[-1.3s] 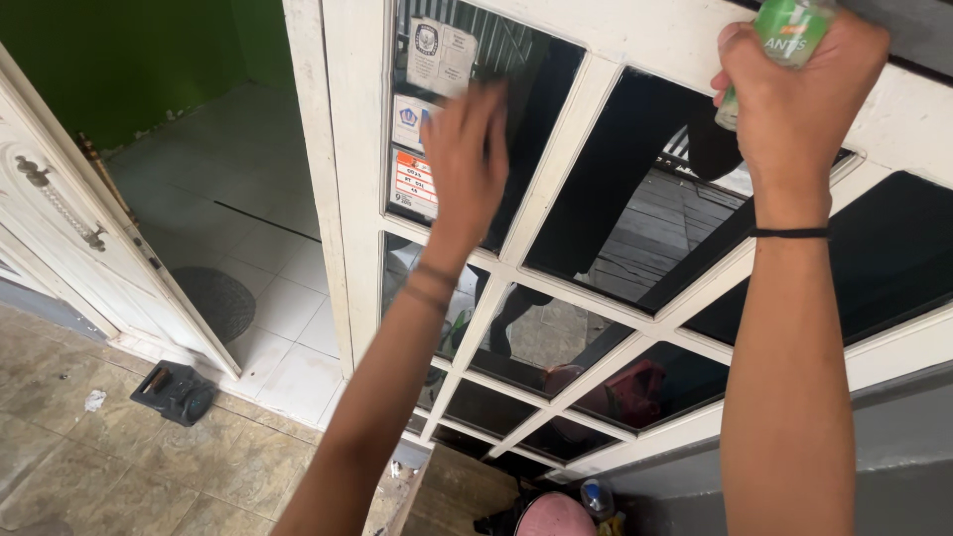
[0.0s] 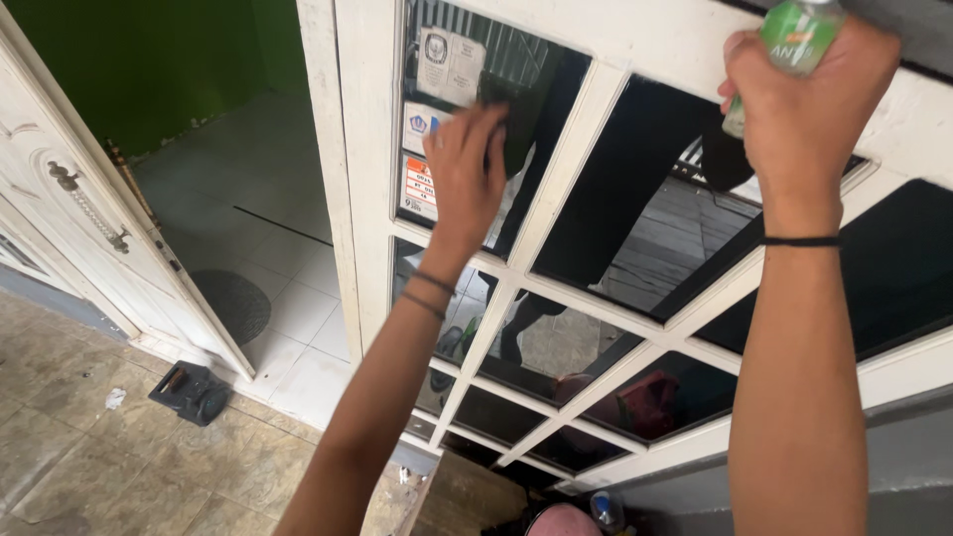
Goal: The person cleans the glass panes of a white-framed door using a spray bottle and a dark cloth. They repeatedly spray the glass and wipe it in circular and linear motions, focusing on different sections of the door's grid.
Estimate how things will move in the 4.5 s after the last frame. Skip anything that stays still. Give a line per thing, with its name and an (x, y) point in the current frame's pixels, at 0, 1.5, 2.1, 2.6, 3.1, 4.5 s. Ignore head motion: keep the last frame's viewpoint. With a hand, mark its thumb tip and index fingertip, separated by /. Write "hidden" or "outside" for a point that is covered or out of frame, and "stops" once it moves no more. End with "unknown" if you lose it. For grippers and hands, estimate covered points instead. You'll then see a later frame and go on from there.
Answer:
small spray bottle with green label: (786, 48) (798, 48) (799, 35) (790, 49) (799, 43) (815, 27)
dark cloth: (494, 98) (535, 90) (510, 168) (489, 154) (496, 116) (413, 85)
left hand: (500, 129)/(503, 105) (532, 121)/(533, 95) (514, 182)/(517, 161) (489, 172)/(494, 150) (490, 138)/(493, 116) (406, 103)/(406, 78)
right hand: (746, 37)/(736, 59) (758, 37)/(755, 38) (754, 33)/(752, 38) (754, 48)/(746, 38) (760, 49)/(752, 43) (770, 32)/(774, 26)

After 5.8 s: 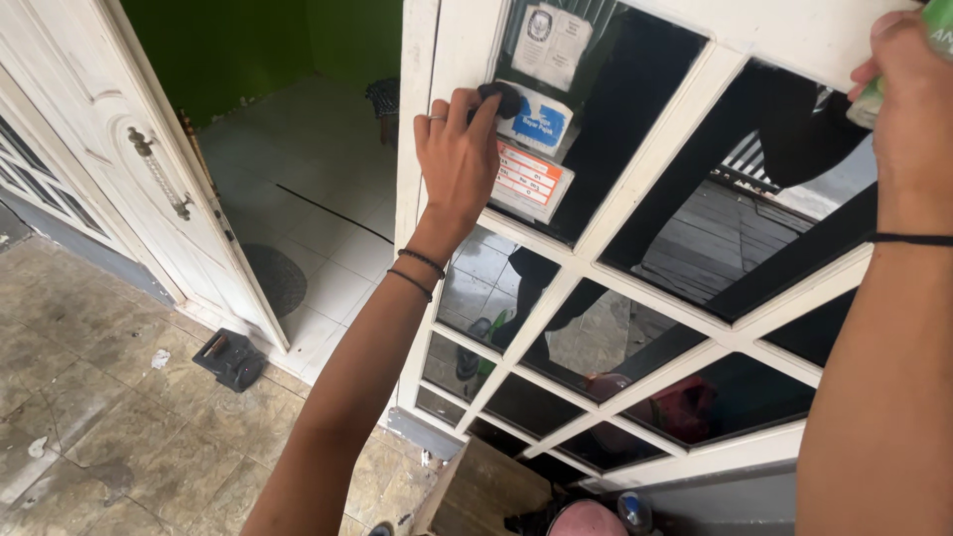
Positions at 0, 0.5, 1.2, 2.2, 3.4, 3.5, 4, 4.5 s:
small spray bottle with green label: (926, 42) (940, 42) (910, 62) (882, 93) (905, 80) (937, 55) (924, 53) (920, 75)
dark cloth: (500, 101) (532, 14) (512, 13) (522, 148) (574, 205) (557, 152) (591, 159) (606, 183)
left hand: (488, 126)/(494, 96) (514, 34)/outside (516, 25)/outside (520, 175)/(518, 149) (555, 219)/(580, 195) (545, 182)/(561, 152) (566, 192)/(590, 161) (575, 211)/(602, 181)
right hand: (894, 49)/(864, 58) (899, 58)/(883, 63) (889, 59)/(869, 67) (904, 43)/(871, 59) (906, 30)/(895, 47) (893, 42)/(892, 38) (885, 45)/(876, 42) (886, 62)/(872, 62)

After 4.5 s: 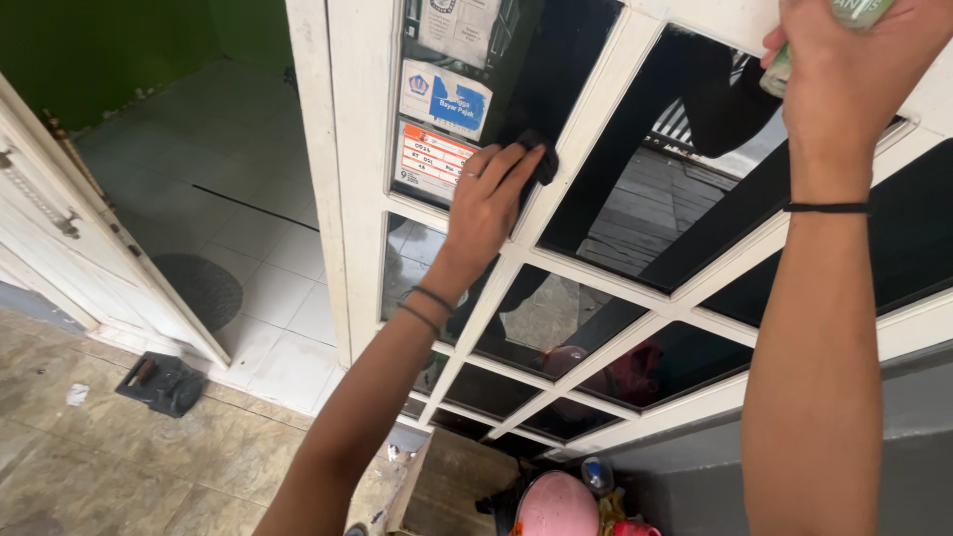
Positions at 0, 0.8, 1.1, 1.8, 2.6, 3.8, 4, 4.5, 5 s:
small spray bottle with green label: (837, 18) (778, 69) (777, 64) (776, 50) (766, 70) (792, 50) (795, 56) (714, 249) (597, 353)
dark cloth: (538, 158) (415, 190) (419, 200) (521, 194) (438, 201) (468, 218) (420, 202) (495, 232) (558, 375)
left hand: (509, 191)/(532, 156) (400, 214)/(417, 191) (407, 220)/(422, 198) (495, 225)/(520, 193) (428, 230)/(447, 200) (443, 242)/(469, 221) (404, 223)/(424, 204) (476, 245)/(495, 226) (548, 365)/(553, 347)
right hand: (803, 5)/(790, 6) (797, 37)/(770, 51) unknown

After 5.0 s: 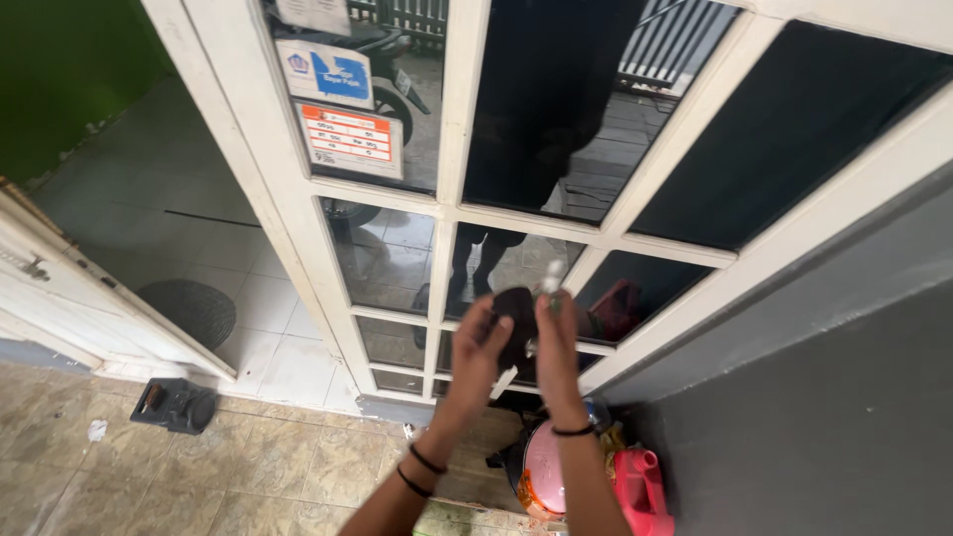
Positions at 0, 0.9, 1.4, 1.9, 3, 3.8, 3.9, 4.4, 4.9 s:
small spray bottle with green label: (548, 298) (515, 347) (479, 327) (448, 133) (563, 184) (711, 310) (715, 303) (686, 376) (698, 364)
dark cloth: (514, 325) (530, 383) (548, 380) (684, 187) (949, 123) (738, 392) (744, 403) (721, 422) (716, 396)
left hand: (501, 316)/(505, 299) (510, 353)/(534, 352) (496, 330)/(499, 329) (474, 120)/(470, 129) (592, 180)/(578, 198) (714, 263)/(717, 319) (731, 260)/(721, 317) (689, 318)/(698, 348) (738, 371)/(719, 362)
right hand: (543, 299)/(538, 294) (537, 361)/(529, 356) (566, 355)/(576, 351) (743, 183)/(736, 153) (950, 154)/outside (751, 364)/(754, 354) (758, 369)/(758, 359) (715, 377)/(706, 368) (690, 363)/(707, 357)

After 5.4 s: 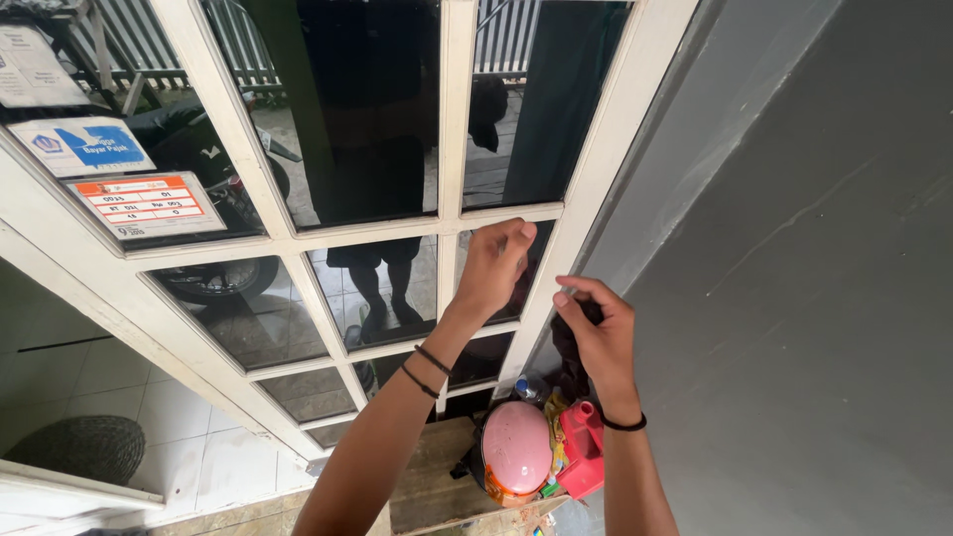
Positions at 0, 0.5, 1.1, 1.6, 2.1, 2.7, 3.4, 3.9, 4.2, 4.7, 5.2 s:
small spray bottle with green label: (518, 256) hidden hidden hidden hidden (443, 196) (442, 202) (443, 200) (444, 203) (443, 201) (460, 216)
dark cloth: (575, 333) (576, 335) (589, 343) (585, 338) (572, 313) (508, 161) (507, 172) (526, 159) (543, 177) (548, 152) (506, 171)
left hand: (528, 226)/(522, 258) (551, 233)/(541, 267) (573, 225)/(541, 257) (574, 216)/(538, 248) (547, 215)/(529, 251) (426, 165)/(451, 209) (427, 172)/(451, 214) (429, 170)/(451, 215) (430, 171)/(451, 217) (426, 170)/(448, 218) (447, 185)/(471, 186)
right hand: (555, 300)/(557, 282) (559, 303)/(559, 292) (575, 304)/(573, 298) (586, 296)/(581, 290) (582, 298)/(588, 268) (489, 190)/(516, 166) (482, 195)/(500, 159) (494, 169)/(509, 135) (503, 177)/(544, 153) (530, 156)/(537, 151) (530, 170)/(532, 149)

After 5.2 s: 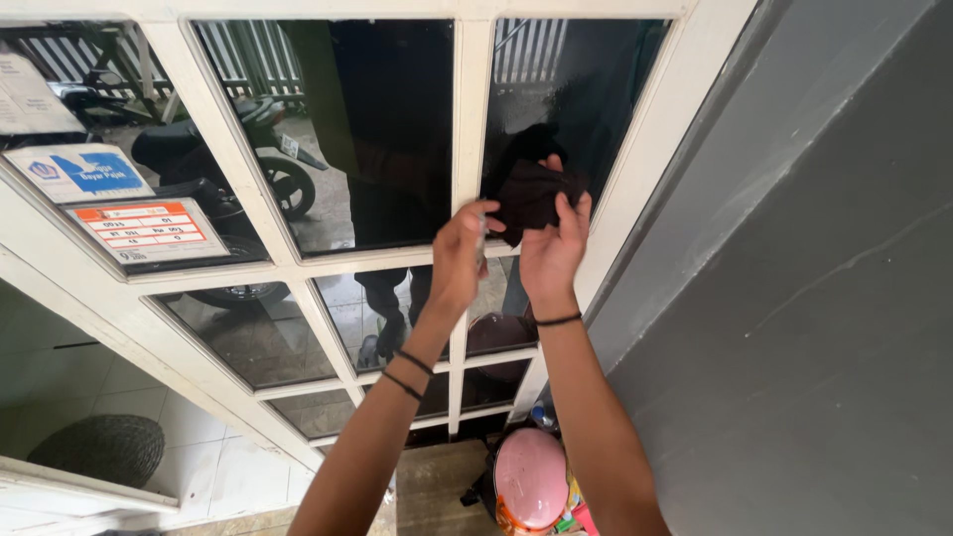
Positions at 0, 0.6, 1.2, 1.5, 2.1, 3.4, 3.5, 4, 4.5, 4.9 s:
small spray bottle with green label: (481, 246) (485, 274) (519, 271) (526, 279) (457, 238) (454, 177) (444, 165) (446, 148) (457, 135) (465, 118)
dark cloth: (533, 198) (532, 239) (557, 270) (545, 280) (640, 168) (507, 194) (506, 206) (504, 162) (517, 118) (519, 113)
left hand: (468, 214)/(495, 212) (518, 244)/(518, 259) (537, 272)/(530, 269) (542, 278)/(530, 277) (490, 226)/(493, 217) (471, 172)/(468, 168) (464, 157)/(460, 152) (464, 140)/(456, 132) (474, 130)/(459, 127) (466, 120)/(463, 106)
right hand: (559, 197)/(563, 174) (558, 238)/(555, 219) (556, 272)/(568, 259) (561, 277)/(555, 261) (622, 176)/(658, 162) (505, 225)/(498, 199) (499, 237)/(491, 216) (500, 190)/(494, 168) (522, 128)/(519, 111) (537, 118)/(532, 94)

